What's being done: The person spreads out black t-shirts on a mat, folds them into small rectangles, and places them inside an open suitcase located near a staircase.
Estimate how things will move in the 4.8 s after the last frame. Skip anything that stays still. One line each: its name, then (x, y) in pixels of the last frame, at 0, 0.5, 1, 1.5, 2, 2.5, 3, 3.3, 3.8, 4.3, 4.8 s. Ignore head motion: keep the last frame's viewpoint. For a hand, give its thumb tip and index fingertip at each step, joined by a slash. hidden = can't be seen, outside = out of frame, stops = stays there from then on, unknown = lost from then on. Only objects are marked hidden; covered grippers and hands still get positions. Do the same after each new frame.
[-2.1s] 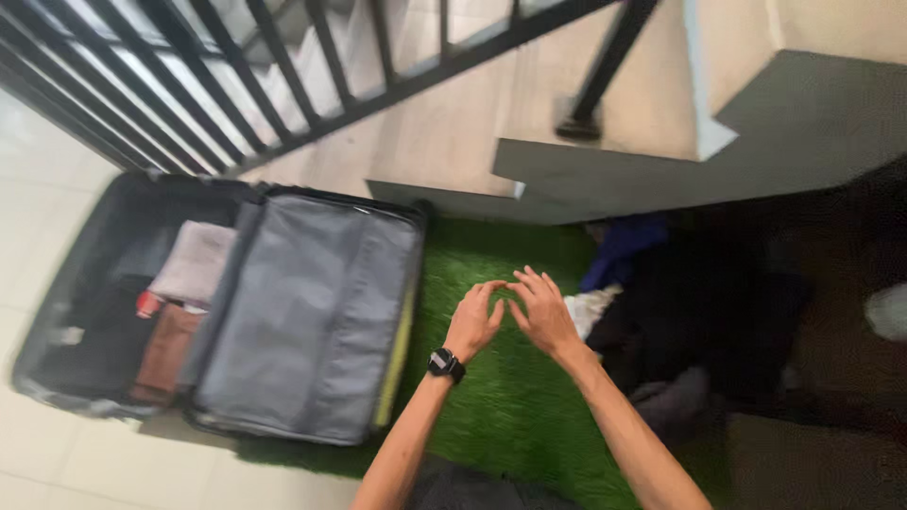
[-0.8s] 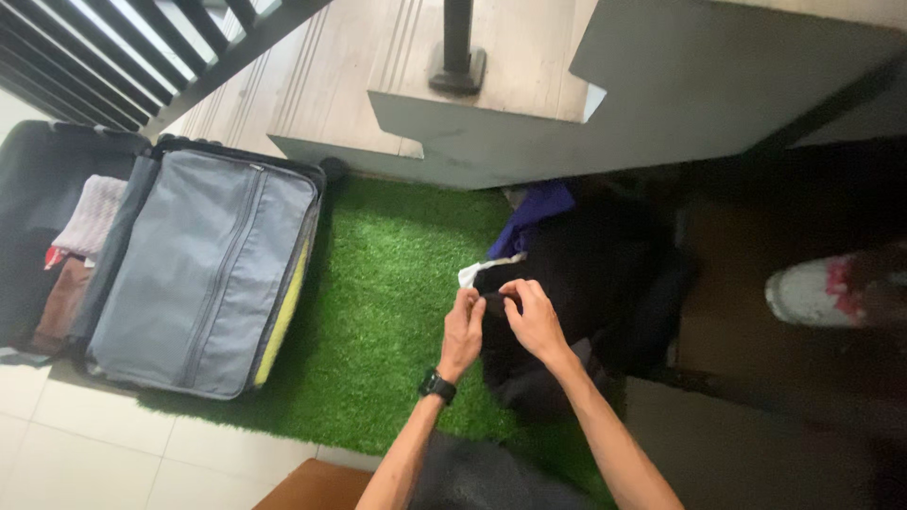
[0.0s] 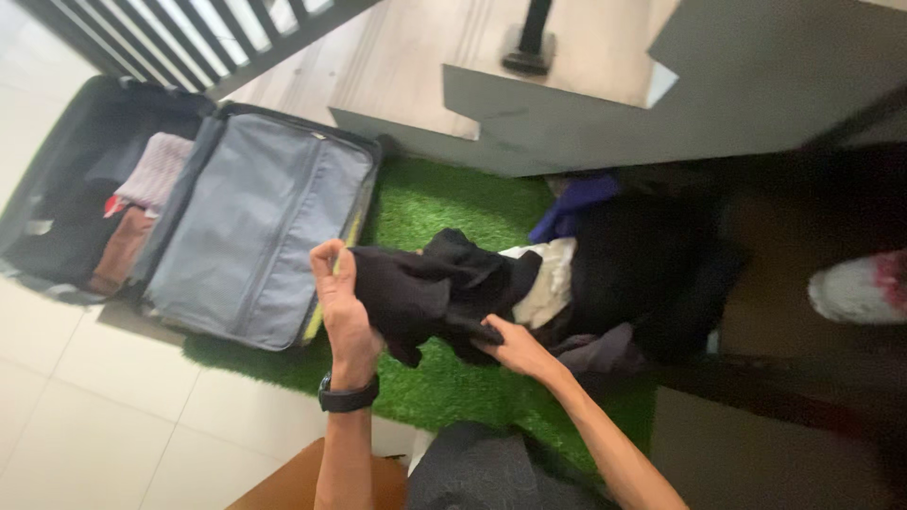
black t-shirt: (439, 295) (316, 375) (320, 398) (315, 366) (312, 379) (340, 352) (365, 366) (388, 305) (448, 271) (444, 280) (435, 317)
left hand: (344, 254)/(345, 250) (185, 343)/(202, 340) (295, 328)/(305, 327) (323, 363)/(304, 317) (376, 376)/(356, 325) (265, 319)/(263, 296) (221, 294)/(241, 292) (313, 216)/(256, 170) (409, 339)/(389, 324) (387, 348)/(380, 347) (350, 393)/(347, 393)
right hand: (481, 346)/(483, 330) (458, 339)/(446, 325) (379, 359)/(374, 336) (402, 317)/(381, 293) (363, 339)/(368, 324) (459, 332)/(468, 310) (491, 326)/(485, 319) (522, 208)/(567, 181) (471, 366)/(470, 339) (462, 353)/(468, 351) (496, 419)/(480, 383)

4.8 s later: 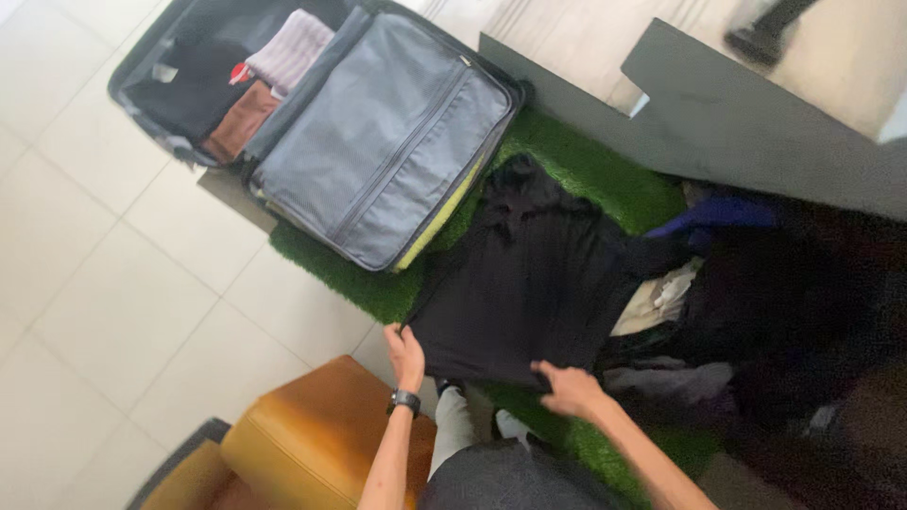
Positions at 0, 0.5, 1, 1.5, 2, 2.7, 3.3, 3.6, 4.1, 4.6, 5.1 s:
black t-shirt: (522, 283) (537, 333) (541, 331) (529, 329) (529, 327) (527, 322) (513, 320) (518, 311) (522, 303) (522, 304) (531, 296)
left hand: (405, 326)/(400, 325) (434, 393)/(413, 380) (425, 333)/(424, 334) (432, 332)/(419, 329) (420, 330)/(417, 330) (402, 338)/(398, 341) (409, 340)/(394, 329) (500, 352)/(461, 310) (507, 367)/(464, 312) (499, 345)/(476, 326) (496, 226)/(484, 208)
right hand: (545, 401)/(536, 361) (514, 320)/(509, 290) (488, 267)/(486, 247) (458, 254)/(450, 235) (506, 268)/(496, 258) (457, 264)/(461, 247) (496, 283)/(485, 258) (596, 278)/(602, 258) (551, 380)/(561, 315) (568, 382)/(576, 335) (554, 192)/(568, 164)

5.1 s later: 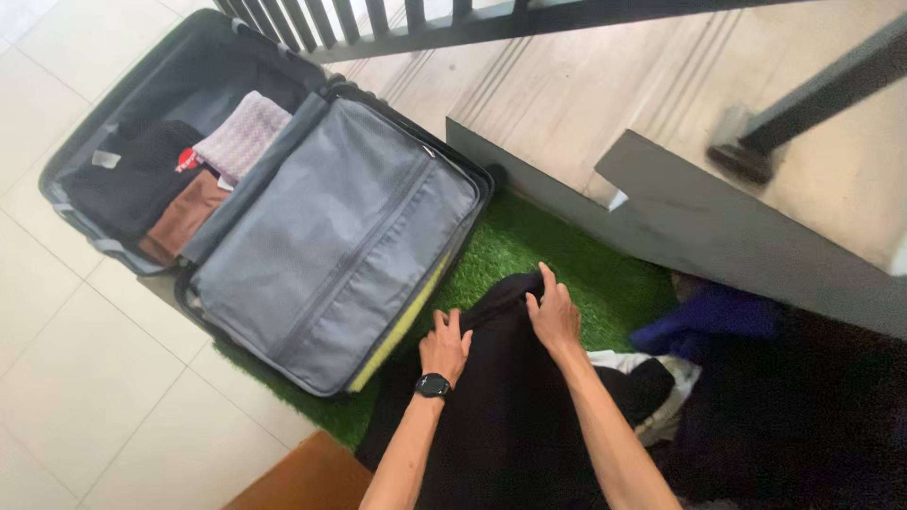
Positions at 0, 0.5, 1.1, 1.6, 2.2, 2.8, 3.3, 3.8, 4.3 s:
black t-shirt: (503, 418) (496, 391) (498, 415) (504, 420) (509, 432) (510, 428) (503, 432) (505, 425) (511, 441)
left hand: (467, 331)/(454, 311) (441, 310)/(437, 317) (459, 404)/(441, 360) (549, 501)/(538, 499) outside outside outside (496, 493)/(481, 456) (433, 474)/(417, 428)
right hand: (528, 297)/(543, 266) (514, 263)/(532, 230) (589, 384)/(616, 355) (631, 377)/(640, 371) (687, 425)/(708, 416) (650, 459)/(648, 419) (659, 489)/(671, 485) (640, 488)/(649, 481) outside/(682, 506)

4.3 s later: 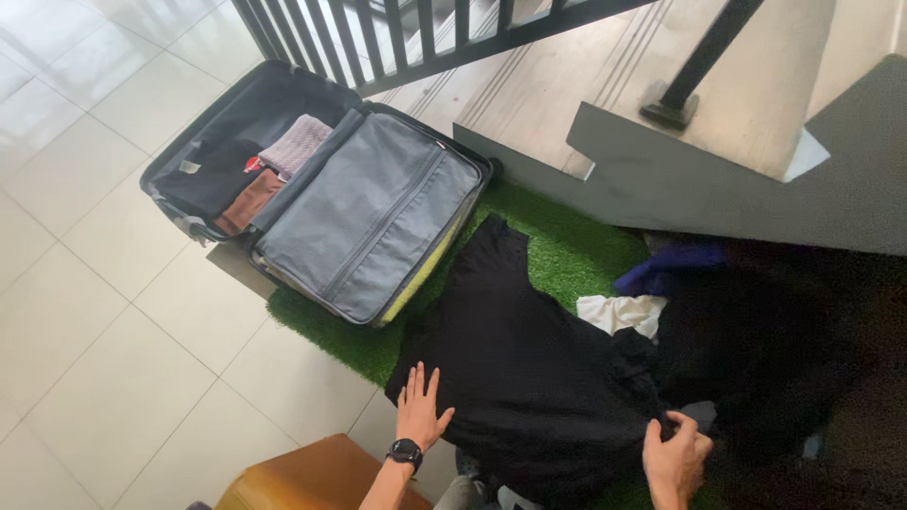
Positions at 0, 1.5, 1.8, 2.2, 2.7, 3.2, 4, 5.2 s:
black t-shirt: (517, 375) (495, 350) (496, 352) (505, 341) (507, 338) (508, 337) (507, 352) (514, 359)
left hand: (450, 411)/(434, 369) (405, 366)/(390, 349) (446, 305)/(437, 287) (470, 257)/(457, 250) (467, 253)/(455, 246) (486, 236)/(475, 230) (465, 287)/(472, 287) (494, 283)/(486, 275)
right hand: (653, 425)/(673, 421) (573, 322)/(588, 308) (532, 296)/(544, 286) (525, 251)/(533, 260) (524, 239)/(535, 245) (525, 242)/(531, 242) (539, 281)/(527, 280) (523, 276)/(533, 283)

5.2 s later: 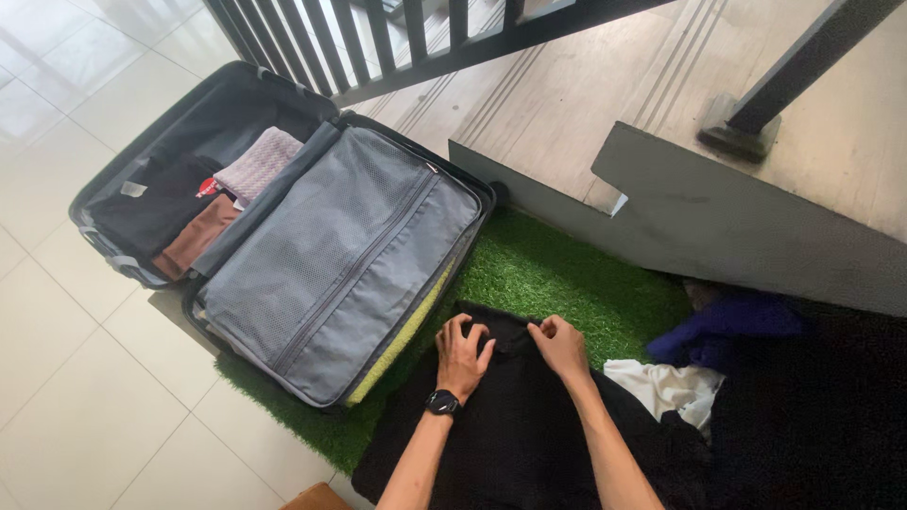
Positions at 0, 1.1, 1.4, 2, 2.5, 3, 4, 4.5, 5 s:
black t-shirt: (517, 439) (509, 433) (508, 435) (509, 438) (511, 427) (509, 427) (505, 444) (520, 474) (530, 471)
left hand: (493, 341)/(483, 331) (468, 314)/(460, 315) (479, 340)/(455, 301) (459, 307)/(446, 301) (457, 306)/(451, 305) (499, 341)/(473, 302) (470, 372)/(449, 340) (375, 504)/(352, 488) outside/(356, 508)
right hand: (530, 326)/(542, 333) (534, 313)/(543, 324) (526, 326)/(546, 318) (526, 316)/(534, 313) (520, 314)/(528, 306) (529, 313)/(526, 309) (490, 352)/(489, 313) (470, 438)/(466, 389) outside/(444, 502)

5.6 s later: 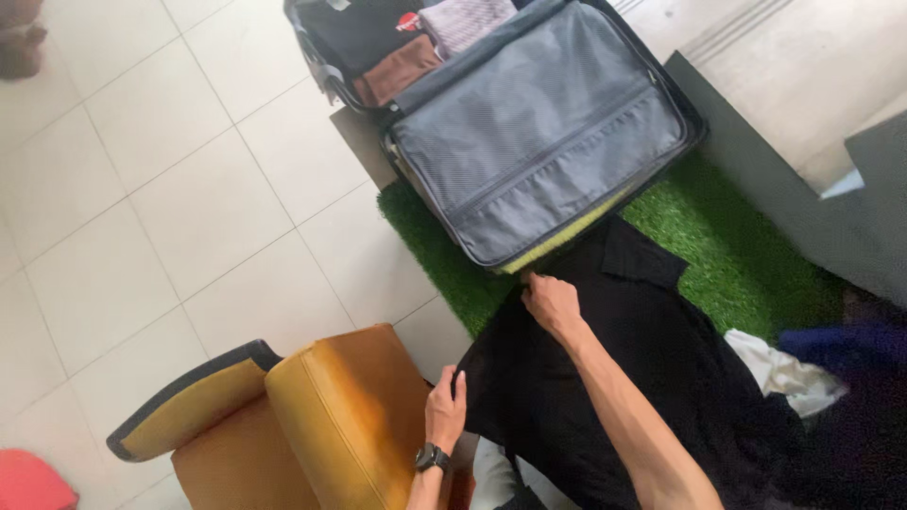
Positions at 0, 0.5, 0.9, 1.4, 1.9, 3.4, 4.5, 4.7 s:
black t-shirt: (609, 375) (613, 381) (614, 377) (611, 378) (621, 373) (622, 368) (621, 387) (620, 393)
left hand: (460, 374)/(456, 368) (484, 398)/(462, 381) (471, 390)/(463, 386) (491, 399)/(460, 373) (504, 429)/(493, 415) (503, 462)/(518, 449) (476, 476)/(482, 465) (482, 482)/(484, 470)
right hand: (524, 287)/(525, 277) (514, 298)/(518, 279) (511, 428)/(507, 423) (492, 455)/(501, 429) (516, 434)/(530, 438) (529, 489)/(534, 477) outside/(554, 489) (571, 501)/(565, 498)

